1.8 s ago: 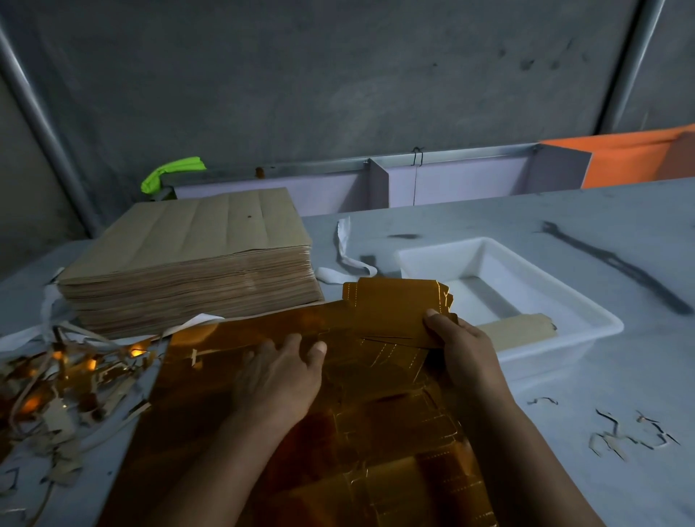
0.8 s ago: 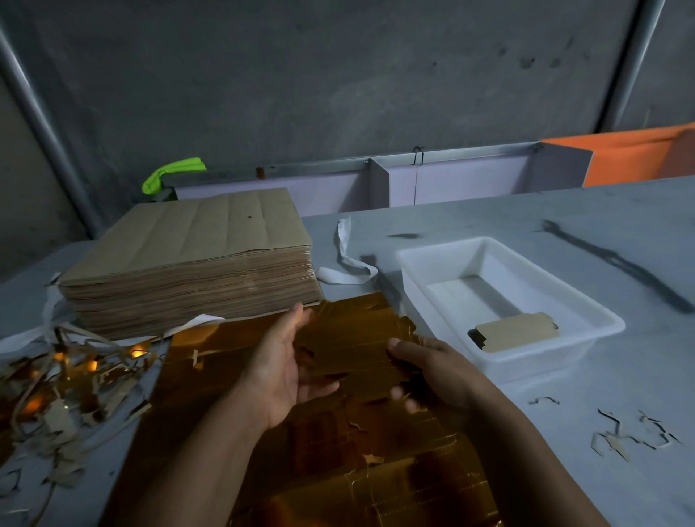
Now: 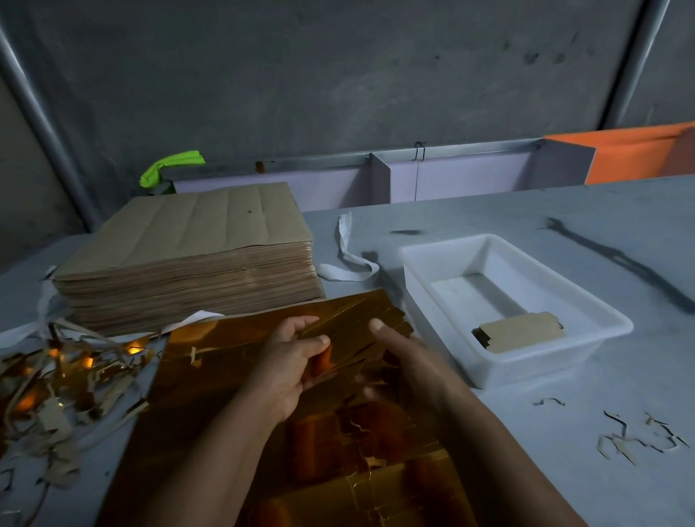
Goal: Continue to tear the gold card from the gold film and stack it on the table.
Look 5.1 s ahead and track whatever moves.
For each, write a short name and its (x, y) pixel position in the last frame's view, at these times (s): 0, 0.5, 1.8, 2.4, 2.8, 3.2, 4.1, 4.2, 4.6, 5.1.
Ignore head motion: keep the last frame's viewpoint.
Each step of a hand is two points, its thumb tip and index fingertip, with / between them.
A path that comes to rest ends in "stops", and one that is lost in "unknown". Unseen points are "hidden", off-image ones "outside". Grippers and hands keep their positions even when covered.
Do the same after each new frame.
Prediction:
stack of gold die-cut cards: (358, 339) (410, 286) (364, 310) (367, 322) (376, 328) (386, 327) (388, 326) (399, 328) (425, 314) (386, 291)
left hand: (327, 336)/(323, 315) (343, 343)/(325, 307) (343, 355)/(341, 349) (317, 329)/(313, 312) (318, 334)/(314, 312) (319, 332)/(313, 312) (361, 344)/(355, 303) (364, 336)/(356, 303) (364, 324)/(357, 306) (346, 317)/(340, 299)
right hand: (367, 322)/(356, 338) (415, 291)/(408, 296) (370, 308)/(363, 312) (378, 325)/(373, 328) (392, 327)/(387, 329) (397, 322)/(391, 325) (397, 321)/(389, 326) (404, 322)/(395, 322) (418, 312)/(423, 317) (395, 291)/(388, 292)

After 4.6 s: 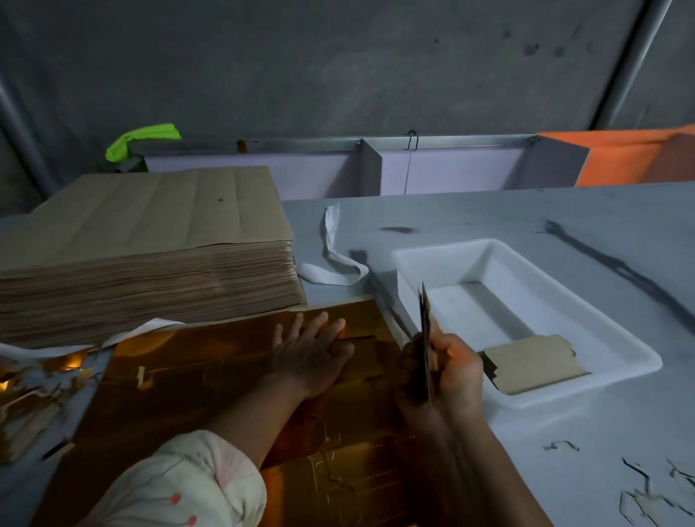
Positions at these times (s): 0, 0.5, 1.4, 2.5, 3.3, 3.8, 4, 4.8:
stack of gold die-cut cards: (427, 342) (380, 307) (336, 312) (352, 318) (342, 343) (326, 364) (318, 370) (304, 376)
left hand: (350, 341)/(343, 317) (330, 331)/(324, 309) (303, 328)/(305, 325) (304, 330)/(289, 310) (291, 293)/(305, 317) (321, 362)/(311, 344) (309, 367)/(309, 353) (289, 379)/(278, 355)
right hand: (419, 339)/(424, 346) (390, 309)/(381, 307) (347, 309)/(338, 313) (357, 306)/(346, 310) (356, 329)/(340, 328) (341, 340)/(343, 336) (337, 335)/(337, 329) (372, 320)/(362, 311)

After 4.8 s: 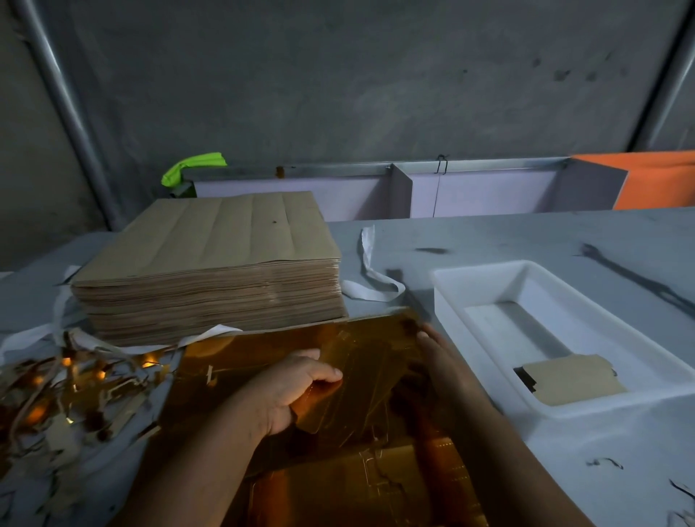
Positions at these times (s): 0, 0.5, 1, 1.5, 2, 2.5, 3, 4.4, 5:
stack of gold die-cut cards: (353, 380) (365, 376) (373, 368) (429, 380) (412, 383) (408, 384) (409, 378) (417, 386) (417, 386)
left hand: (342, 380)/(329, 360) (376, 387)/(366, 370) (373, 371)/(362, 359) (329, 377)/(332, 359) (353, 390)/(371, 373) (345, 397)/(373, 373) (340, 397)/(376, 386) (351, 356)/(343, 363) (342, 342)/(341, 350)
right hand: (415, 332)/(405, 324) (388, 331)/(367, 345) (393, 368)/(384, 355) (447, 368)/(452, 349) (421, 389)/(438, 347) (410, 382)/(427, 343) (384, 394)/(390, 378) (388, 377)/(384, 371) (340, 410)/(343, 419)

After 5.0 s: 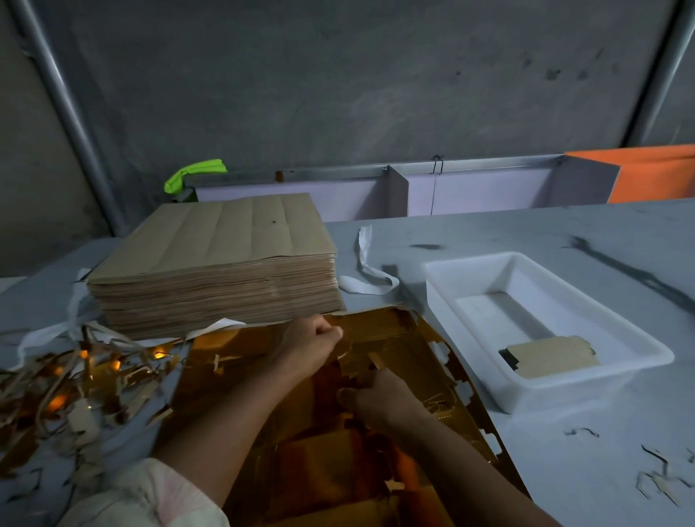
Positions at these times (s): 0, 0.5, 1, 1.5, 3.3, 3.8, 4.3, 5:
stack of gold die-cut cards: hidden (310, 395) (315, 393) (315, 378) (329, 340) (293, 362) (303, 383) (304, 390)
left hand: (337, 328)/(337, 336) (250, 377)/(267, 349) (252, 377)/(267, 349) (252, 376)/(265, 350) (293, 372)/(282, 358) unknown
right hand: (337, 389)/(340, 397) (344, 390)/(343, 399) (351, 384)/(348, 386) (354, 360)/(349, 367) (375, 320)/(366, 326) (331, 340)/(326, 349) (338, 357)/(327, 359) (339, 351)/(336, 348)

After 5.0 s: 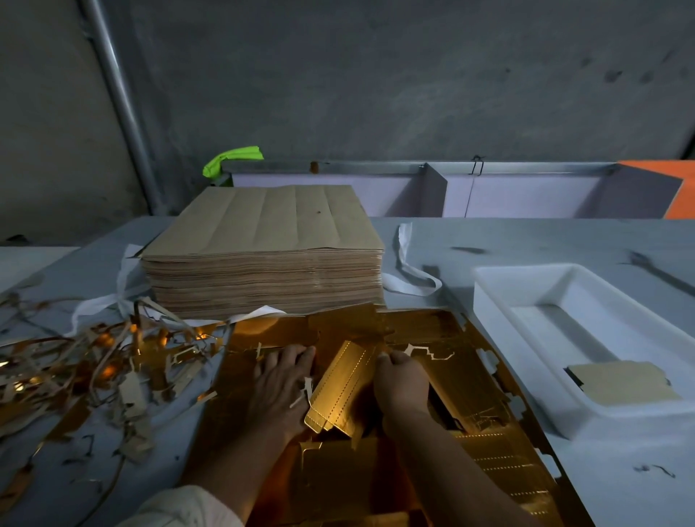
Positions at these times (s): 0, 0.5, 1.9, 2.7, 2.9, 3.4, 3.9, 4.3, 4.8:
stack of gold die-cut cards: (345, 388) (357, 386) (367, 389) (371, 389) (387, 386) (363, 372) (361, 379) (365, 385) (369, 392)
large gold film sheet: (342, 417) (342, 417) (340, 404) stops
left hand: (323, 389)/(312, 334) (322, 370)/(312, 335) (344, 344)/(333, 351) (335, 342)/(332, 349) (325, 349)/(326, 348) (333, 345)/(331, 359) (341, 349)/(338, 356) (326, 323)/(335, 346) (324, 333)/(331, 350)
right hand: (385, 351)/(379, 347) (398, 346)/(386, 350) (401, 351)/(392, 351) (414, 351)/(404, 351) (427, 349)/(417, 346) (408, 339)/(403, 335) (400, 343)/(396, 336) (400, 344)/(392, 338) (401, 350)/(391, 342)

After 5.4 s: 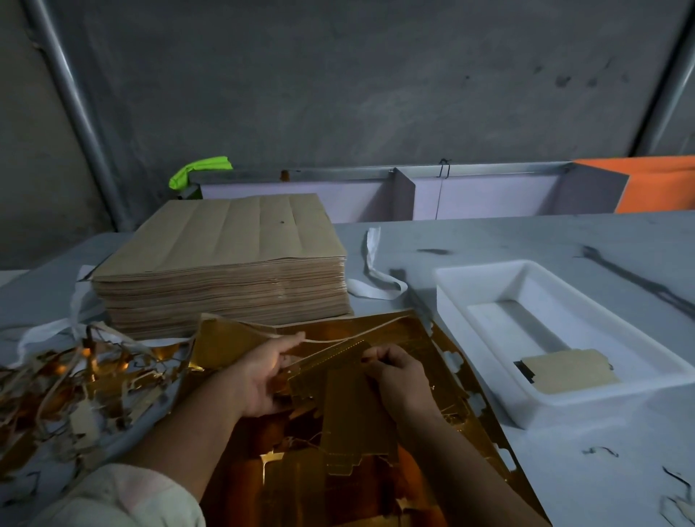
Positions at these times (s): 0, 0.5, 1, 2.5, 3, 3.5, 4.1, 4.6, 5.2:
stack of gold die-cut cards: (347, 402) (343, 393) (338, 384) (330, 464) (334, 444) (381, 360) (392, 356) (411, 358) (399, 359)
left hand: (308, 338)/(313, 366) (328, 369)/(332, 379) (330, 398)/(335, 385) (339, 375)/(340, 383) (320, 358)/(323, 364) (312, 350)/(312, 349) (369, 353)/(365, 343) (387, 372)/(384, 359) (371, 350)/(380, 344)
right hand: (369, 363)/(359, 357) (388, 351)/(379, 345) (363, 360)/(358, 332) (323, 406)/(304, 415) (337, 396)/(316, 404) (408, 346)/(393, 340) (420, 350)/(408, 328) (442, 359)/(441, 332) (443, 349)/(452, 328)

